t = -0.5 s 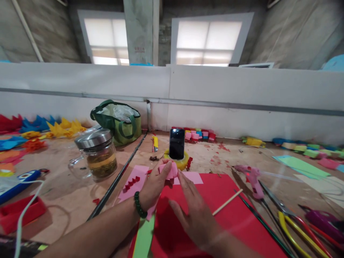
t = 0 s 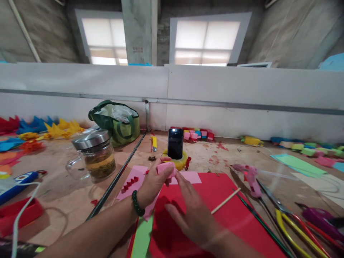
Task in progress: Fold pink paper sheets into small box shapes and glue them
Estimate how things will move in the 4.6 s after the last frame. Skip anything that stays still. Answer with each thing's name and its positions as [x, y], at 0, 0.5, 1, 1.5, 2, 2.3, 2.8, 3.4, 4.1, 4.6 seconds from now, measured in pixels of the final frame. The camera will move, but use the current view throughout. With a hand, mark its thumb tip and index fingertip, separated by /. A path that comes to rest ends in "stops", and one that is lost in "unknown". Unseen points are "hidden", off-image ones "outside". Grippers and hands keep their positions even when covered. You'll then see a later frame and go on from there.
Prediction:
pink paper box: [166, 170] [179, 177] [178, 176] [182, 182] [188, 199] [188, 199] [189, 198] [224, 184] [228, 185] [228, 185]
small red paper strip: [147, 172] [147, 172] [147, 172] [147, 172] [147, 172] [147, 172] [147, 172] [147, 172] [179, 168] [182, 184]
left hand: [175, 167]/[172, 161] [183, 187]/[179, 162] [183, 185]/[180, 170] [181, 182]/[178, 168] [163, 176]/[170, 173] [154, 155]/[157, 153] [148, 145]/[150, 144] [143, 166]/[144, 166] [177, 174]/[171, 172] [186, 190]/[176, 200]
right hand: [172, 202]/[176, 172] [183, 186]/[185, 175] [181, 183]/[182, 173] [182, 190]/[181, 180] [204, 179]/[197, 175] [191, 180]/[189, 176] [190, 197]/[186, 173] [222, 186]/[219, 171] [189, 174]/[188, 166] [181, 180]/[181, 171]

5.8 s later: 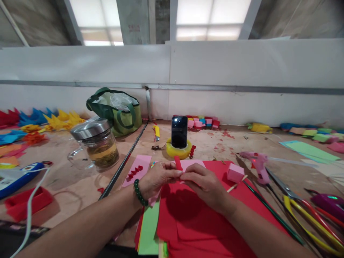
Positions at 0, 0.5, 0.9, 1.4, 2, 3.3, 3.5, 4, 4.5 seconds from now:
left hand: [187, 174]/[181, 172] [186, 174]/[184, 174] [187, 176]/[185, 177] [186, 175]/[184, 179] [186, 171]/[184, 175] [187, 175]/[187, 172] [187, 176]/[187, 175] [187, 172]/[184, 171] [186, 167]/[184, 171]
right hand: [185, 180]/[179, 180] [182, 172]/[185, 177] [182, 173]/[185, 177] [183, 171]/[185, 177] [183, 176]/[180, 179] [181, 173]/[185, 178] [181, 173]/[187, 179] [180, 173]/[184, 179] [182, 173]/[182, 178]

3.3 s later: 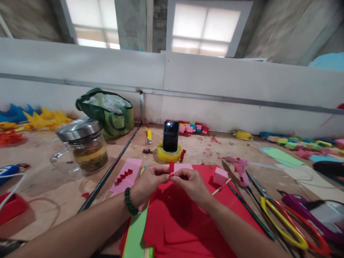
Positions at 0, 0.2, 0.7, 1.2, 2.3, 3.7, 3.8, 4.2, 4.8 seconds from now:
small red paper strip: [171, 168] [173, 169] [171, 169] [173, 166] [169, 162] [172, 167] [172, 167] [171, 166] [168, 162]
left hand: [176, 178]/[176, 175] [175, 179]/[176, 178] [176, 175]/[174, 174] [175, 170]/[174, 174] [173, 166]/[169, 173] [176, 171]/[176, 175] [176, 171]/[176, 175] [176, 170]/[174, 174] [173, 166]/[171, 172]
right hand: [170, 176]/[174, 181] [171, 176]/[176, 181] [170, 176]/[173, 182] [171, 176]/[171, 181] [170, 141]/[172, 146] [169, 159]/[171, 167] [170, 158]/[171, 168] [171, 156]/[167, 160] [167, 153]/[168, 163]

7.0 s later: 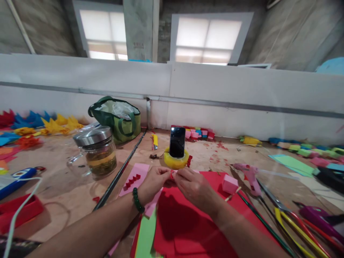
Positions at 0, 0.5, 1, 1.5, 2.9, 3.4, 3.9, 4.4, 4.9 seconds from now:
left hand: [180, 175]/[177, 180] [179, 172]/[180, 174] [180, 174]/[181, 169] [179, 173]/[180, 172] [176, 174]/[179, 183] [181, 173]/[180, 179] [181, 173]/[180, 181] [181, 173]/[179, 182] [178, 169]/[178, 176]
right hand: [176, 180]/[173, 182] [180, 174]/[176, 177] [180, 171]/[179, 175] [178, 170]/[179, 174] [176, 172]/[176, 174] [177, 170]/[174, 170] [180, 172]/[175, 172] [179, 178]/[170, 176] [180, 175]/[172, 172]

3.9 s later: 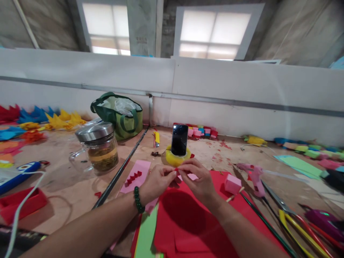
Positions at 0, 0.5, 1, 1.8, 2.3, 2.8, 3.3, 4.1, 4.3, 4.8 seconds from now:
small red paper strip: [177, 171] [175, 172] [175, 170] [181, 179] [180, 176] [181, 171] [177, 173] [179, 170] [177, 167] [177, 167]
left hand: [183, 171]/[181, 180] [183, 172]/[180, 180] [180, 167]/[179, 174] [186, 177]/[180, 190] [186, 174]/[181, 186] [181, 171]/[180, 180] [177, 164]/[178, 174] [183, 173]/[182, 180] [180, 171]/[179, 177] [184, 174]/[180, 181]
right hand: [181, 170]/[177, 171] [180, 177]/[172, 175] [182, 173]/[174, 170] [179, 180]/[182, 179] [179, 180]/[180, 179] [182, 174]/[178, 167] [179, 174]/[180, 173] [180, 167]/[181, 171] [180, 170]/[179, 173] [178, 172]/[177, 174]

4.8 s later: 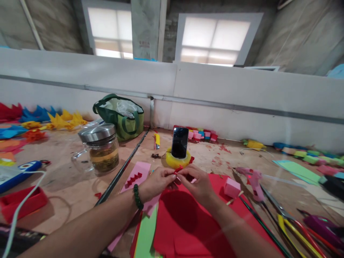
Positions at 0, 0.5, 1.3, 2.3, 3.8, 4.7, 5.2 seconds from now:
small red paper strip: [178, 170] [179, 169] [177, 169] [181, 170] [183, 178] [190, 217] [194, 210]
left hand: [184, 176]/[181, 183] [184, 177]/[180, 187] [179, 175]/[177, 183] [181, 168]/[180, 180] [185, 184]/[183, 178] [183, 197]/[181, 193] [196, 218]/[192, 213]
right hand: [179, 174]/[177, 177] [178, 175]/[178, 177] [179, 181]/[175, 182] [177, 173]/[176, 180] [183, 183]/[186, 178] [218, 225]/[212, 206] [226, 226]/[219, 223]

